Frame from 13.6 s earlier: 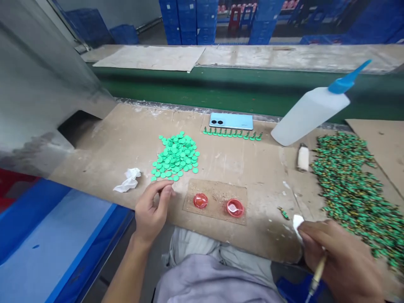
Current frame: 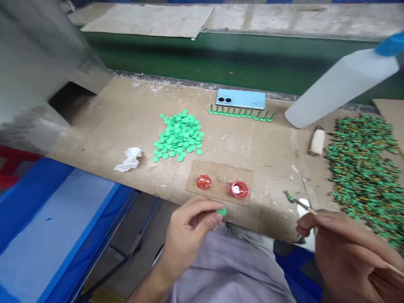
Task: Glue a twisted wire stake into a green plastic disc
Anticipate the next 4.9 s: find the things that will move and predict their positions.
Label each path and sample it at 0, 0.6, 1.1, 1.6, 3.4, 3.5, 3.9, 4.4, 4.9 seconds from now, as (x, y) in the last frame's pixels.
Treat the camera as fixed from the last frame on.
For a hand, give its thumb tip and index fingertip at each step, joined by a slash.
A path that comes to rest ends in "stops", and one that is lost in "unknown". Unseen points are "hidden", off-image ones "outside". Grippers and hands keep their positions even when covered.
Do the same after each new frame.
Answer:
wooden glue applicator stick: hidden (319, 197) (292, 203) (286, 204) hidden (304, 236) (296, 234) (293, 238) (290, 242)
green plastic disc: (222, 212) (230, 212) (231, 212) stops
left hand: (222, 213)/(224, 209) (229, 217)/(232, 211) (229, 214)/(234, 211) stops

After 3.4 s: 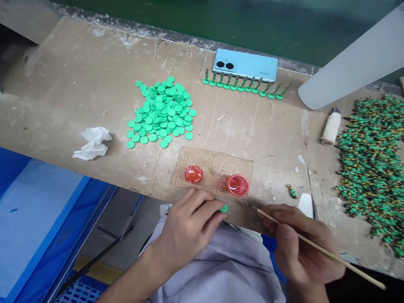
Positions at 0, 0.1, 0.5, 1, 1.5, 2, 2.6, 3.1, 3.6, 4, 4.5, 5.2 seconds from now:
wooden glue applicator stick: hidden (311, 245) (302, 242) (297, 247) (293, 251) (260, 264) (302, 257) (286, 246) (247, 247) (280, 267) (329, 223) (301, 262)
green plastic disc: (224, 208) (224, 207) (224, 207) (224, 208) (224, 208) (225, 208) (224, 207) (225, 207) (225, 207) (228, 206) (238, 206) (238, 211)
green and gold twisted wire stake: (292, 192) (292, 192) (292, 192) (292, 192) (292, 192) (292, 192) (292, 192) (292, 192) (292, 192) (292, 192) (293, 190) (241, 236)
left hand: (222, 210)/(226, 208) (221, 210)/(226, 209) (221, 209)/(226, 208) (222, 210)/(224, 207) (221, 210)/(225, 207) (222, 209)/(225, 209) (221, 210)/(225, 209) (221, 210)/(224, 210) (221, 206)/(223, 212) (221, 206)/(226, 210) (238, 217)/(246, 216) (238, 238)/(243, 244)

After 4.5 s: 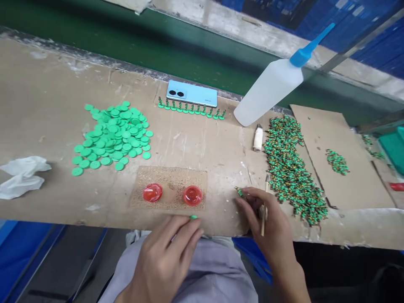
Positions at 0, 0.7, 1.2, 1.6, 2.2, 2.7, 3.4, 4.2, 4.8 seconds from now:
wooden glue applicator stick: (264, 215) (245, 255) (212, 228) (236, 233) (259, 221) (258, 219) (259, 213) (264, 222) (261, 221)
green plastic disc: (194, 217) (193, 223) (194, 223) (205, 224) (208, 221) (213, 224) stops
green and gold twisted wire stake: (240, 193) (196, 246) (169, 251) (192, 244) (203, 224) (206, 227) hidden hidden hidden
left hand: (195, 228)/(202, 225) (193, 249)/(195, 253) (169, 252)/(179, 248) (197, 246)/(193, 246) (198, 230)/(209, 232) (203, 232)/(212, 233) (204, 231)/(215, 230) stops
right hand: (245, 200)/(249, 192) (229, 250)/(220, 232) (194, 226)/(194, 228) (224, 233)/(215, 225) (244, 233)/(238, 224) (248, 229)/(247, 212) (246, 219)/(242, 215) (245, 225)/(242, 230) (240, 221)/(241, 227)

